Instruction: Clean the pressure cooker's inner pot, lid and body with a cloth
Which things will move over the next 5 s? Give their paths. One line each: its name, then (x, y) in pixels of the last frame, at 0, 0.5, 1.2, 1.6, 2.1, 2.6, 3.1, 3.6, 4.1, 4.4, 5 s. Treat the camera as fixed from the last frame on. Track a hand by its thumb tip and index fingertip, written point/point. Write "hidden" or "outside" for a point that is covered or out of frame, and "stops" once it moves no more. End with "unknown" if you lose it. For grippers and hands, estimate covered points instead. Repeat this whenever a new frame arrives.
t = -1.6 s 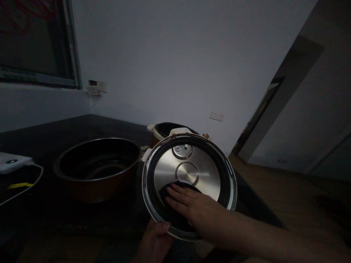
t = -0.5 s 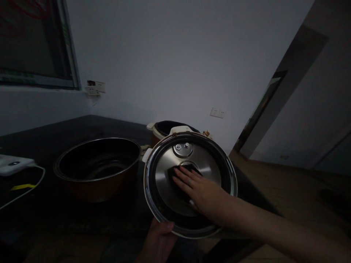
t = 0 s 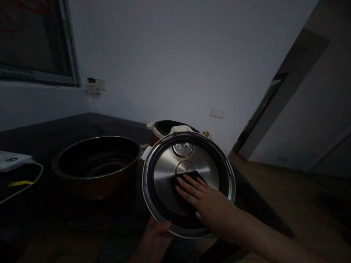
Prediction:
pressure cooker lid: (188, 183) (189, 184) (189, 183) (190, 183) (189, 185) (190, 186) (193, 191) (192, 193) (188, 189) (183, 185) (186, 187)
dark cleaning cloth: (188, 189) (191, 169) (175, 184) (201, 194) (180, 173) (173, 159) (171, 198) (205, 214) (207, 171) (204, 171) (197, 195)
left hand: (169, 221)/(173, 195) (167, 220)/(172, 195) (171, 222)/(174, 194) (169, 222)/(172, 196) (171, 223)/(174, 198) (171, 224)/(174, 198) (175, 230)/(177, 200) (176, 231)/(175, 205) (173, 224)/(171, 204) (171, 217)/(165, 201) (175, 219)/(169, 199)
right hand: (200, 212)/(175, 190) (199, 181)/(183, 163) (183, 197)/(167, 179) (207, 204)/(191, 189) (190, 188)/(171, 170) (169, 173)/(167, 151) (185, 212)/(160, 199) (211, 228)/(195, 223) (209, 174)/(201, 164) (204, 174)/(198, 157) (201, 206)/(200, 182)

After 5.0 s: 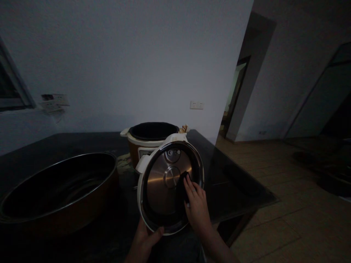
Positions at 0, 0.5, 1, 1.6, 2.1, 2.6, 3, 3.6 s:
pressure cooker lid: (171, 186) (173, 185) (173, 186) (174, 187) (177, 190) (178, 188) stops
dark cleaning cloth: (185, 190) (185, 192) (185, 192) (185, 191) (189, 158) (171, 160) (180, 156) (164, 164)
left hand: (163, 222)/(157, 203) (163, 217)/(157, 198) (158, 217)/(139, 185) (153, 175)/(149, 161) (154, 176)/(151, 163) (155, 174)/(153, 162) (155, 176)/(153, 162) (154, 172)/(153, 162)
right hand: (191, 200)/(185, 177) (194, 208)/(185, 181) (193, 209)/(184, 182) (193, 206)/(184, 184) (193, 165)/(190, 151) (174, 166)/(164, 153) (186, 162)/(176, 150) (168, 166)/(159, 158)

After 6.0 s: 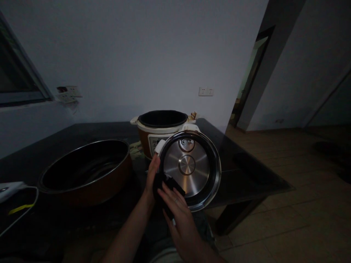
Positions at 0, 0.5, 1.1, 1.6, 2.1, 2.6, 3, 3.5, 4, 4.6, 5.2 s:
dark cleaning cloth: (166, 190) (174, 203) (193, 205) (174, 201) (213, 193) (220, 176) (209, 199) (212, 195) (219, 151) (194, 129) (221, 167)
right hand: (166, 210)/(157, 189) (174, 219)/(167, 195) (196, 218)/(183, 205) (178, 217)/(163, 196) (216, 207)/(203, 199) (223, 186)/(210, 182) (208, 214)/(196, 204) (215, 207)/(203, 199) (221, 163)/(212, 161) (200, 142)/(190, 141) (227, 181)/(213, 170)

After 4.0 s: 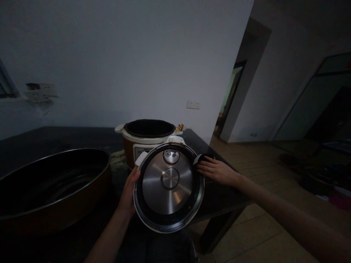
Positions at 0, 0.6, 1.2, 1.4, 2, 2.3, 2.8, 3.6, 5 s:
dark cleaning cloth: (203, 163) (180, 141) (205, 178) (204, 193) (205, 176) (187, 144) (180, 140) (163, 145) (158, 156)
right hand: (205, 175)/(197, 172) (186, 154)/(177, 153) (210, 193)/(197, 181) (208, 212)/(195, 194) (214, 182)/(201, 168) (191, 151)/(191, 137) (173, 147)/(175, 134) (157, 159)/(154, 142) (151, 160)/(159, 148)

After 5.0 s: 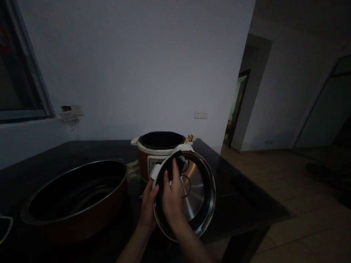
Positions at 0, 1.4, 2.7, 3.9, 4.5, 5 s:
dark cleaning cloth: (172, 167) (186, 159) (177, 227) (198, 162) (213, 201) (227, 207)
right hand: (166, 171)/(173, 159) (190, 158)/(190, 150) (181, 231)/(176, 218) (198, 167)/(192, 160) (217, 208)/(209, 195) (234, 200)/(230, 195)

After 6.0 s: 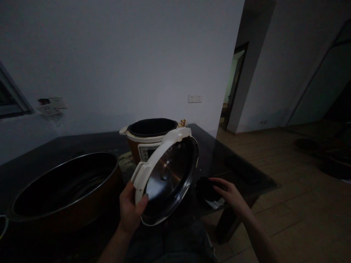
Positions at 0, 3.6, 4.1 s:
pressure cooker lid: (166, 176) (156, 157) (153, 157)
left hand: (148, 190)/(145, 177) (127, 166)/(135, 160) (125, 175)/(128, 167)
right hand: (212, 186)/(209, 179) (186, 146)/(185, 135) (182, 146)/(181, 136)

